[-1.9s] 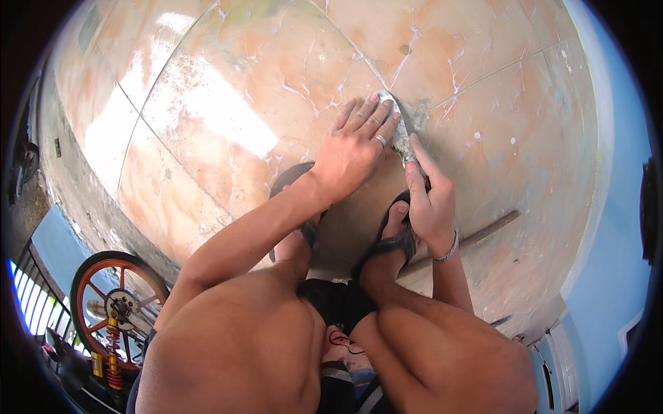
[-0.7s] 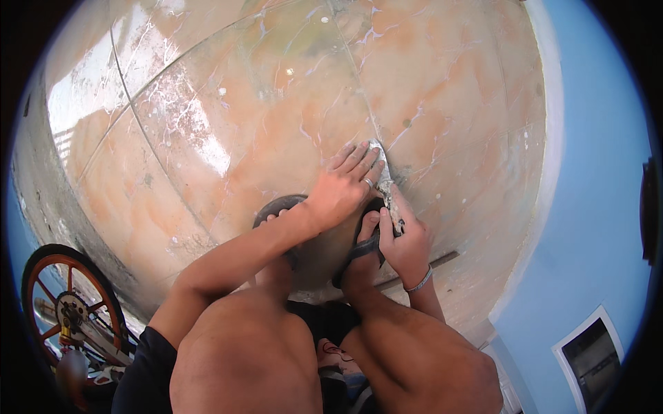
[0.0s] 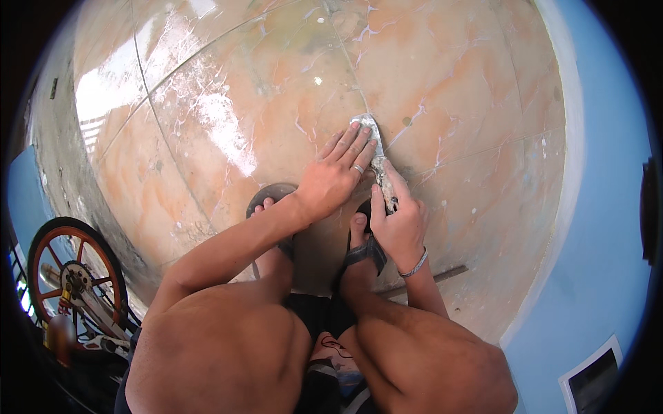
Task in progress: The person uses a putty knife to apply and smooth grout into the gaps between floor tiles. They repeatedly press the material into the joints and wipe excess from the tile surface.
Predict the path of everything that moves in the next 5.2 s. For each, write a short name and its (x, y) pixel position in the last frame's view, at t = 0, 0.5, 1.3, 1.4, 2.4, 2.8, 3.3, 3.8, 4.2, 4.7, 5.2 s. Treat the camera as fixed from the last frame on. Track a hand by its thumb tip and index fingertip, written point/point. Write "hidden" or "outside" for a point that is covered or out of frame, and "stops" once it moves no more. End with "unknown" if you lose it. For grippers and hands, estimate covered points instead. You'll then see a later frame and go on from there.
metal putty knife: (379, 162) (369, 133) (401, 142) (416, 148) (399, 134) (392, 110) (394, 105) (381, 149) (358, 99) (359, 99) (352, 78)
left hand: (359, 170)/(372, 138) (357, 143)/(369, 111) (363, 127)/(369, 95) (369, 130)/(376, 97) (374, 131)/(385, 95) (373, 115)/(383, 81) (375, 113)/(385, 79) (367, 177)/(377, 135) (349, 130)/(353, 91) (348, 115)/(354, 79) (343, 107)/(348, 71)
right hand: (373, 181)/(382, 154) (366, 159)/(377, 134) (400, 156)/(412, 131) (416, 165)/(428, 141) (399, 154)/(407, 134) (388, 123)/(398, 108) (387, 129)/(399, 109) (378, 179)/(388, 151) (356, 130)/(366, 103) (354, 113)/(364, 93) (348, 102)/(359, 79)

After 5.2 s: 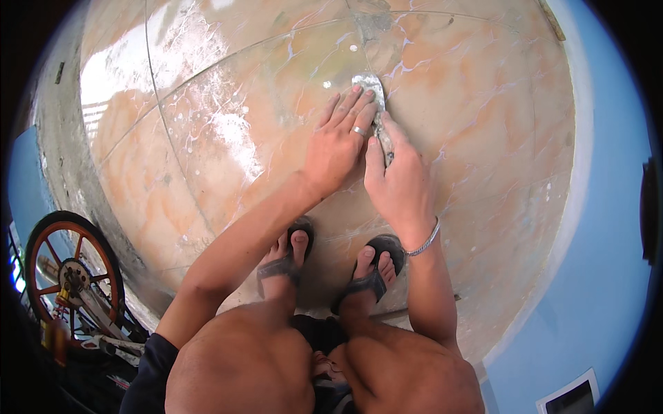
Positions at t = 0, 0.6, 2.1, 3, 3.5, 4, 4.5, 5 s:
metal putty knife: (379, 117) (379, 122) (379, 72) (373, 131) (386, 220) (390, 176) (389, 170) (387, 156)
left hand: (364, 143)/(375, 108) (369, 132)/(375, 100) (365, 83)/(371, 55) (358, 154)/(363, 120) (369, 234)/(381, 204) (370, 182)/(386, 150) (374, 187)/(385, 151) (370, 169)/(384, 131)
right hand: (375, 148)/(386, 120) (376, 141)/(387, 117) (370, 84)/(383, 69) (371, 160)/(380, 132) (376, 252)/(392, 219) (383, 200)/(397, 171) (383, 202)/(397, 173) (380, 183)/(393, 154)

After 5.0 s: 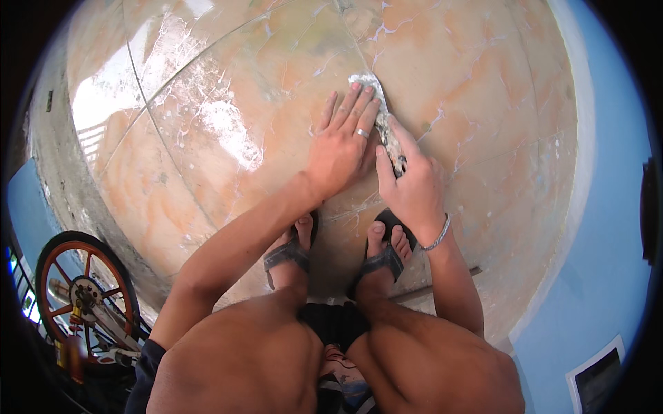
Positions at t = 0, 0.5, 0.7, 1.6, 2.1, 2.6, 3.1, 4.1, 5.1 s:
metal putty knife: (383, 121) (388, 124) (409, 208) (391, 137) (400, 181) (392, 181) (381, 154) (396, 193) (407, 223)
left hand: (369, 139)/(376, 97) (377, 138)/(383, 104) (396, 221)/(403, 188) (378, 151)/(381, 112) (385, 188)/(393, 153) (379, 177)/(386, 145) (371, 167)/(375, 132) (367, 211)/(384, 176) (368, 227)/(397, 195)
right hand: (379, 149)/(388, 118) (390, 156)/(397, 124) (405, 234)/(416, 205) (392, 172)/(399, 135) (399, 213)/(408, 181) (389, 205)/(396, 173) (382, 192)/(392, 159) (396, 232)/(406, 203) (407, 244)/(415, 215)

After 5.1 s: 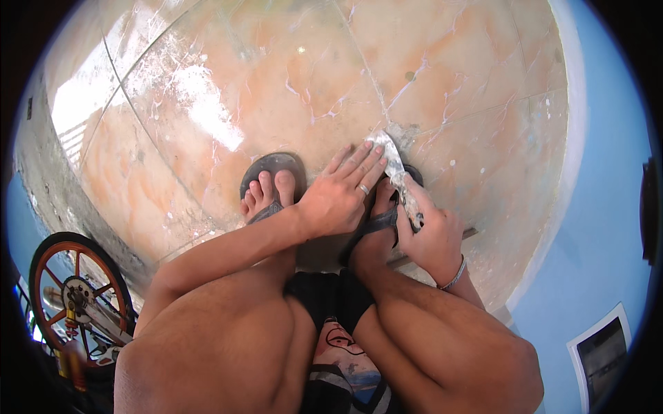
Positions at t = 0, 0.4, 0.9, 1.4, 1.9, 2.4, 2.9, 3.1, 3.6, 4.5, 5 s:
metal putty knife: (397, 177) (396, 185) (387, 173) (401, 180) (381, 137) (381, 152) (383, 157) (361, 96) (353, 97) (368, 114) (368, 112)
left hand: (355, 186)/(384, 149) (360, 196)/(383, 162) (350, 198)/(375, 160) (362, 196)/(389, 154) (349, 171)/(366, 120) (343, 176)/(363, 123) (352, 185)/(366, 133) (336, 137)/(344, 83) (330, 127)/(336, 74) (346, 147)/(355, 94) (348, 140)/(353, 86)
right hand: (399, 200)/(405, 167) (397, 216)/(405, 180) (392, 211)/(396, 176) (400, 204)/(409, 172) (385, 181)/(392, 148) (381, 177)/(384, 143) (383, 184)/(389, 151) (371, 138)/(378, 106) (357, 131)/(363, 98) (373, 153)/(378, 119) (364, 132)/(369, 99)

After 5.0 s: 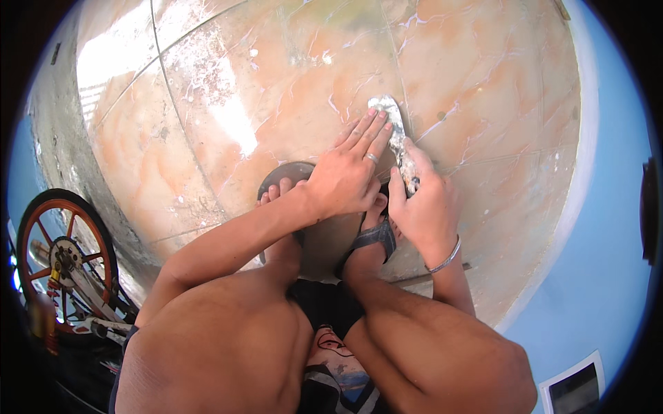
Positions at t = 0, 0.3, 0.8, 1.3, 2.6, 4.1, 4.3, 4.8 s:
metal putty knife: (399, 142) (389, 136) (409, 197) (385, 149) (370, 79) (390, 117) (403, 129) (386, 88)
left hand: (374, 163)/(389, 114) (370, 156)/(383, 107) (366, 219)/(398, 180) (351, 181)/(383, 144) (346, 123)/(354, 87) (357, 145)/(369, 106) (384, 147)/(398, 102) (379, 130)/(383, 78)
right hand: (393, 161)/(403, 130) (386, 163)/(398, 137) (406, 226)/(416, 196) (375, 192)/(386, 178) (347, 134)/(357, 129) (388, 157)/(397, 131) (402, 152)/(407, 124) (389, 124)/(397, 92)

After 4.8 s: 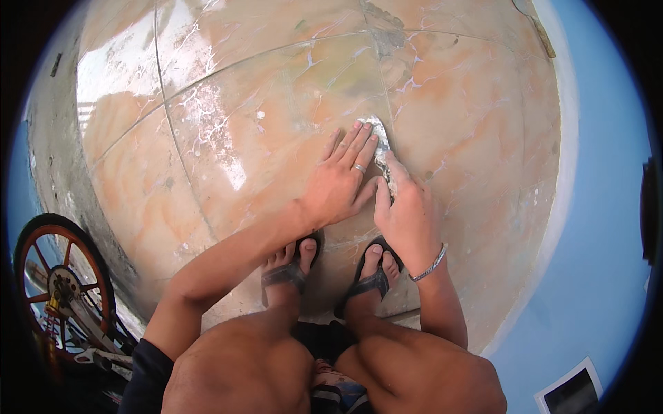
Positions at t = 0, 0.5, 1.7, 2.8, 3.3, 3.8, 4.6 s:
metal putty knife: (382, 154) (380, 168) (379, 160) (397, 148) (400, 146) (399, 131) (371, 73)
left hand: (373, 190)/(379, 144) (364, 189)/(376, 144) (357, 189)/(367, 146) (385, 176)/(387, 132) (381, 165)/(389, 122) (385, 147)/(392, 103) (368, 102)/(365, 60)
right hand: (384, 191)/(392, 160) (378, 190)/(385, 166) (380, 197)/(388, 162) (400, 186)/(405, 155) (402, 174)/(406, 143) (399, 150)/(402, 124) (374, 90)/(383, 75)

